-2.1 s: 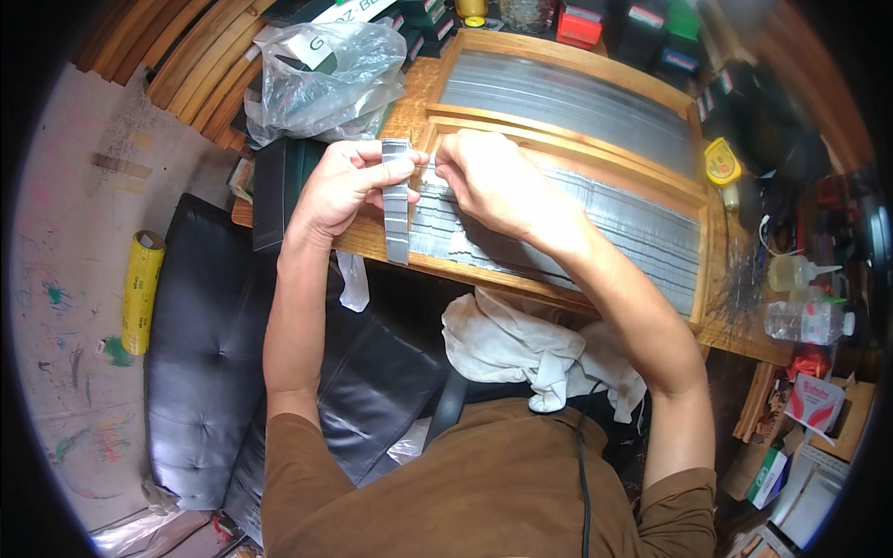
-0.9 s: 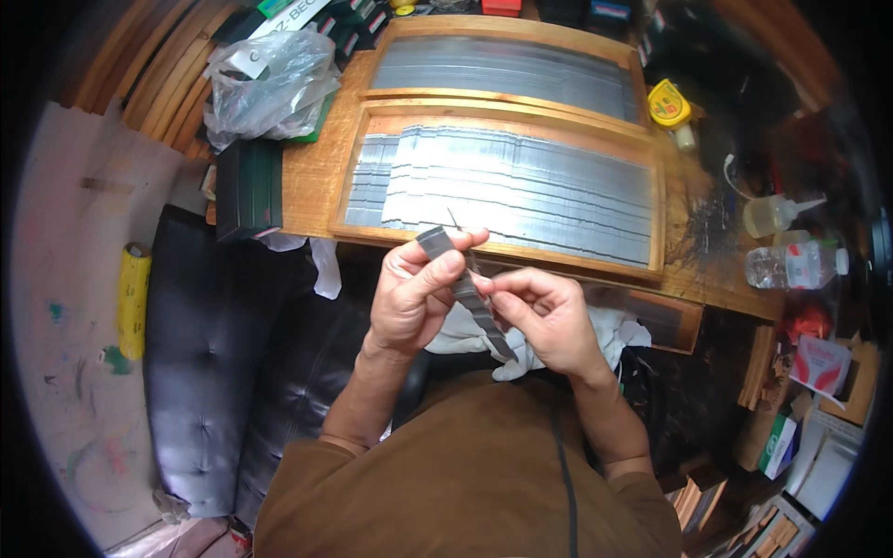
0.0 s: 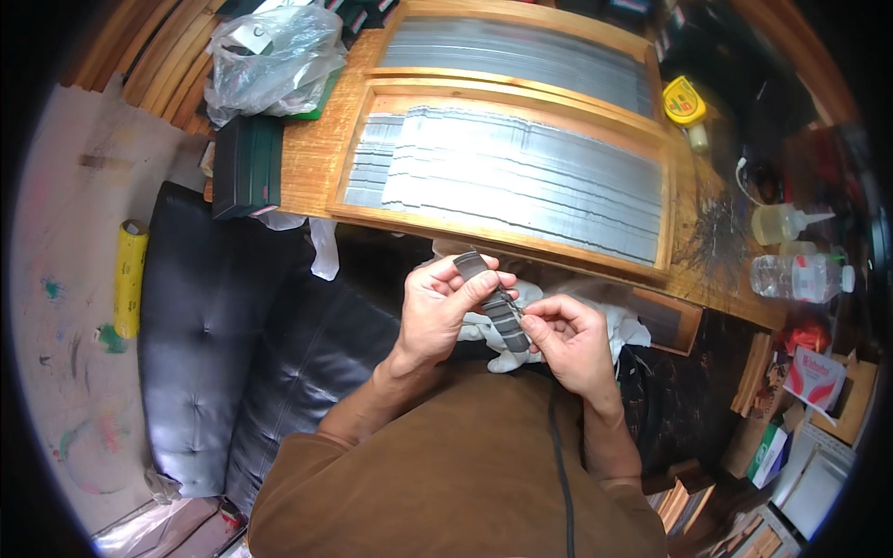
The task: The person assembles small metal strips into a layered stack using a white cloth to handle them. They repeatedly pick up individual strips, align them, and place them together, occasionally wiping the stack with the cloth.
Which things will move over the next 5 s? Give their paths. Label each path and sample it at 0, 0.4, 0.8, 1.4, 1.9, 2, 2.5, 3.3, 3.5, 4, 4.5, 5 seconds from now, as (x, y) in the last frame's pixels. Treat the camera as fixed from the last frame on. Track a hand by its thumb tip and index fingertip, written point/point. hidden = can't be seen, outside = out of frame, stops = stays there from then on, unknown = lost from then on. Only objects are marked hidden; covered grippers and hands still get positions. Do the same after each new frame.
stack of thin metal strips: (494, 303) (488, 302) (494, 306) (535, 318) (530, 313) (529, 311) (530, 342) (526, 349) (530, 354) (535, 360) (535, 358) (518, 314)
left hand: (490, 276)/(495, 263) (488, 270)/(491, 256) (493, 276)/(496, 258) (546, 299)/(548, 289) (546, 304)/(548, 295) (545, 303)/(548, 292) (545, 335)/(552, 299) (542, 340)/(550, 309) (545, 343)/(553, 312) (549, 349)/(559, 322) (550, 345)/(559, 319) (525, 299)/(529, 278)
right hand: (524, 321)/(521, 314) (524, 323)/(525, 315) (517, 336)/(523, 326) (516, 384)/(518, 369) (503, 377)/(508, 365) (501, 376)/(507, 364) (685, 336)/(635, 309) (687, 341)/(636, 312) (689, 339)/(636, 309) (685, 330)/(631, 306) (683, 325)/(635, 305) (513, 382)/(511, 371)

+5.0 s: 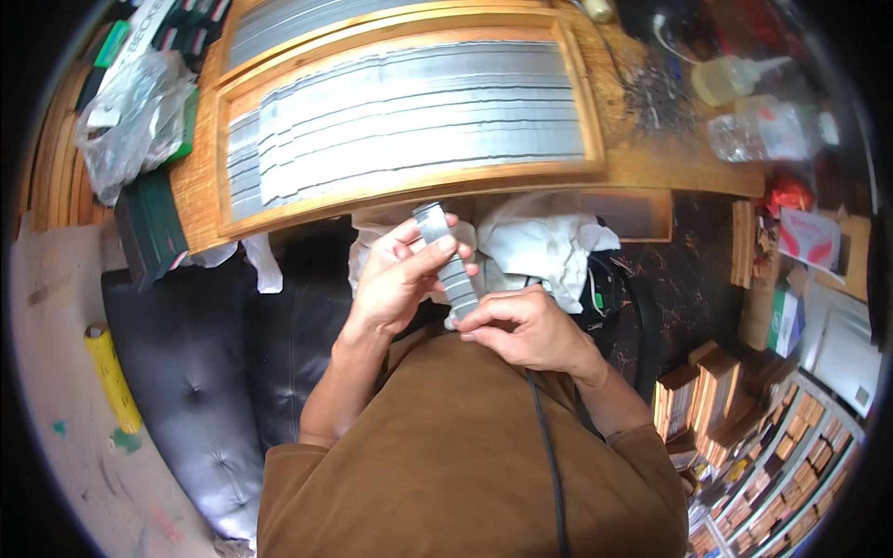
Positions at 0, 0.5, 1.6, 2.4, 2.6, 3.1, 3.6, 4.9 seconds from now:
stack of thin metal strips: (448, 262) (457, 264) (500, 291) (470, 250) (472, 249) (467, 236) (433, 253) (432, 265)
white cloth: (541, 251) (536, 251) (550, 244) (562, 245) (539, 254) (524, 237) (534, 251) (556, 240)
left hand: (448, 244)/(450, 219) (468, 266)/(465, 243) (516, 301)/(521, 284) (471, 231)/(470, 214) (463, 221)/(472, 219) (468, 220)/(472, 228) (413, 226)/(426, 223) (420, 240)/(435, 237)
right hand: (470, 337)/(464, 326) (554, 242)/(579, 228) (575, 197)/(552, 209) (599, 222)/(567, 207) (540, 252)/(527, 223) (493, 254)/(495, 250) (554, 239)/(571, 193) (593, 269)/(592, 256)

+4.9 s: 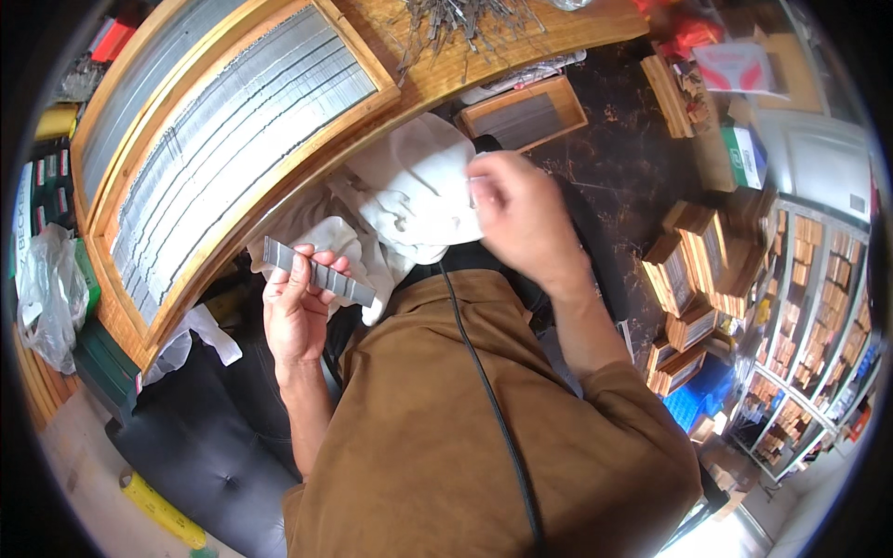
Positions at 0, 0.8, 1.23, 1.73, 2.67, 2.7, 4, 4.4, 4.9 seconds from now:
stack of thin metal strips: (320, 273) (329, 264) (336, 262) (337, 262) (346, 258) (346, 257) (356, 266) (346, 244) (345, 248)
black zippered bag: (537, 286) (529, 246) (527, 245) (532, 247) (537, 248) (537, 248) (457, 241) stops
left hand: (295, 258)/(311, 247) (306, 247)/(321, 239) (313, 244)/(328, 237) (314, 245)/(329, 238) (326, 240)/(340, 235) (326, 240)/(341, 234) (336, 243)/(352, 235) (340, 222)/(358, 216) (340, 229)/(347, 225)
right hand: (481, 195)/(474, 182) (529, 263)/(539, 256) (515, 267)/(531, 246) (520, 246)/(552, 243) (546, 245)/(576, 228) (546, 244)/(576, 227) (494, 241)/(505, 217) (386, 317)/(374, 302) (391, 322)/(387, 306)

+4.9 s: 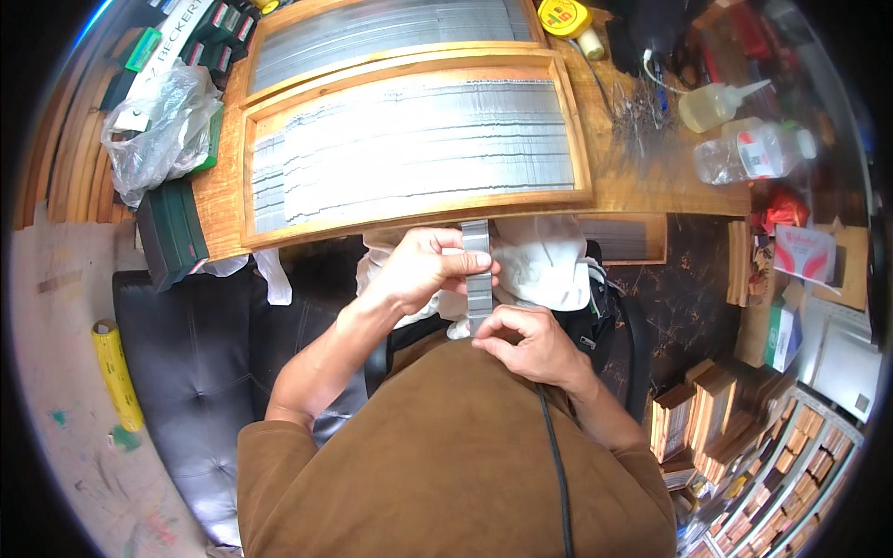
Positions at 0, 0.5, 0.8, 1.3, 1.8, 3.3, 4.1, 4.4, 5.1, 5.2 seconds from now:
stack of thin metal strips: (479, 276) (459, 219) (469, 235) (462, 279) (440, 287) (436, 285) (424, 266) (453, 267) (442, 220) (443, 213)
left hand: (487, 261)/(489, 260) (466, 223)/(490, 197) (484, 255)/(493, 249) (464, 263)/(471, 263) (447, 286)/(460, 271) (452, 286)/(458, 268) (443, 270)/(449, 254) (470, 273)/(479, 249) (453, 226)/(471, 195) (455, 222)/(471, 194)
right hand: (481, 349)/(484, 336) (467, 221)/(456, 200) (472, 236)/(474, 220) (458, 249)/(455, 247) (442, 281)/(436, 269) (446, 277)/(448, 268) (679, 108)/(677, 109) (534, 222)/(536, 218) (448, 219)/(433, 197) (446, 215)/(436, 193)

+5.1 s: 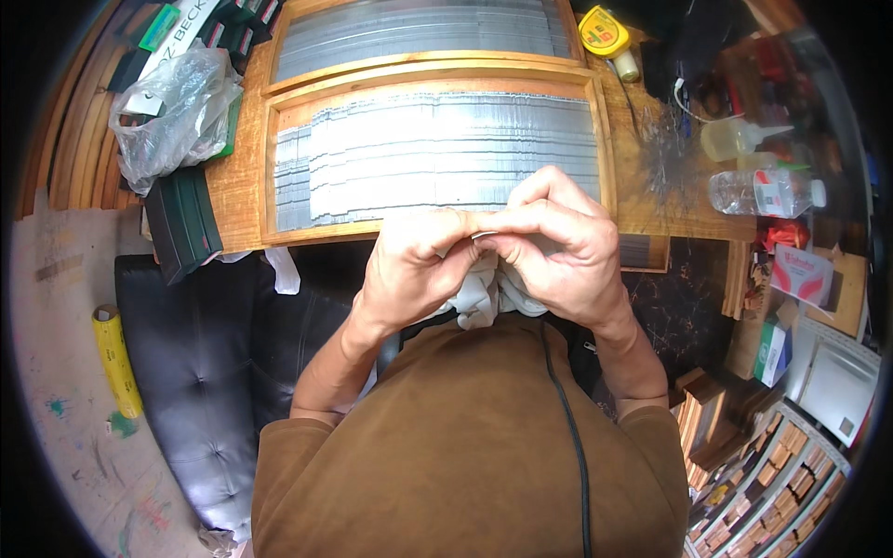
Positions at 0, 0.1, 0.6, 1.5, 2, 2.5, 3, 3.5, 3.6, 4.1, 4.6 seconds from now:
stack of thin metal strips: (481, 239) (483, 232) (476, 292) (468, 295) (468, 297) (469, 295) (467, 289) (466, 267) (482, 261) (491, 257) (476, 232)
left hand: (487, 242)/(510, 215) (490, 239)/(509, 214) (484, 266)/(492, 268) (478, 297)/(484, 281) (479, 299)/(487, 284) (481, 297)/(487, 282) (479, 294)/(485, 279) (485, 276)/(491, 267) (499, 273)/(504, 261) (507, 257)/(511, 237) (493, 243)/(508, 219)
right hand: (489, 239)/(480, 220) (488, 235)/(483, 216) (477, 252)/(470, 253) (477, 292)/(477, 278) (483, 292)/(485, 283) (486, 292)/(491, 282) (496, 278)/(501, 275) (644, 173)/(643, 169) (577, 212)/(576, 207) (503, 241)/(505, 225) (489, 243)/(482, 224)

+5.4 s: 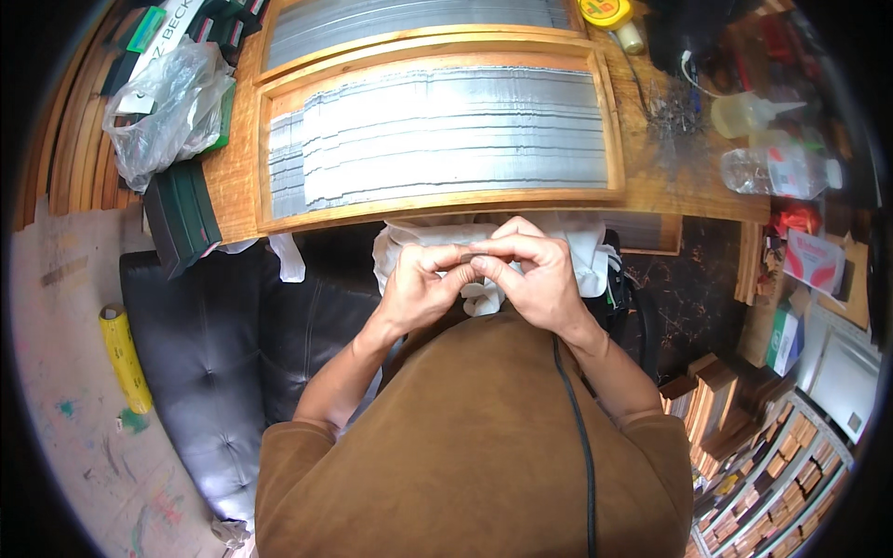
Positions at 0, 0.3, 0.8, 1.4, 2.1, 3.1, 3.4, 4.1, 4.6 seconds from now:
stack of thin metal strips: (470, 259) (467, 284) (468, 286) (468, 286) (468, 283) (467, 277) (474, 274) (473, 286) (474, 291)
thin metal strip: hidden hidden hidden hidden hidden (536, 276) (670, 206) hidden hidden
left hand: (481, 267)/(487, 254) (480, 282)/(488, 267) (481, 286)/(489, 270) (484, 287)/(491, 273) (484, 289)/(490, 272) (485, 283)/(491, 270) (487, 282)/(491, 270) (485, 287)/(491, 273) (487, 291)/(493, 277)
right hand: (477, 261)/(472, 247) (476, 281)/(472, 269) (482, 278)/(485, 268) (484, 279)/(489, 272) (485, 280)/(491, 273) (553, 238)/(555, 241) (681, 170)/(682, 166) (483, 286)/(476, 269) (483, 288)/(477, 275)

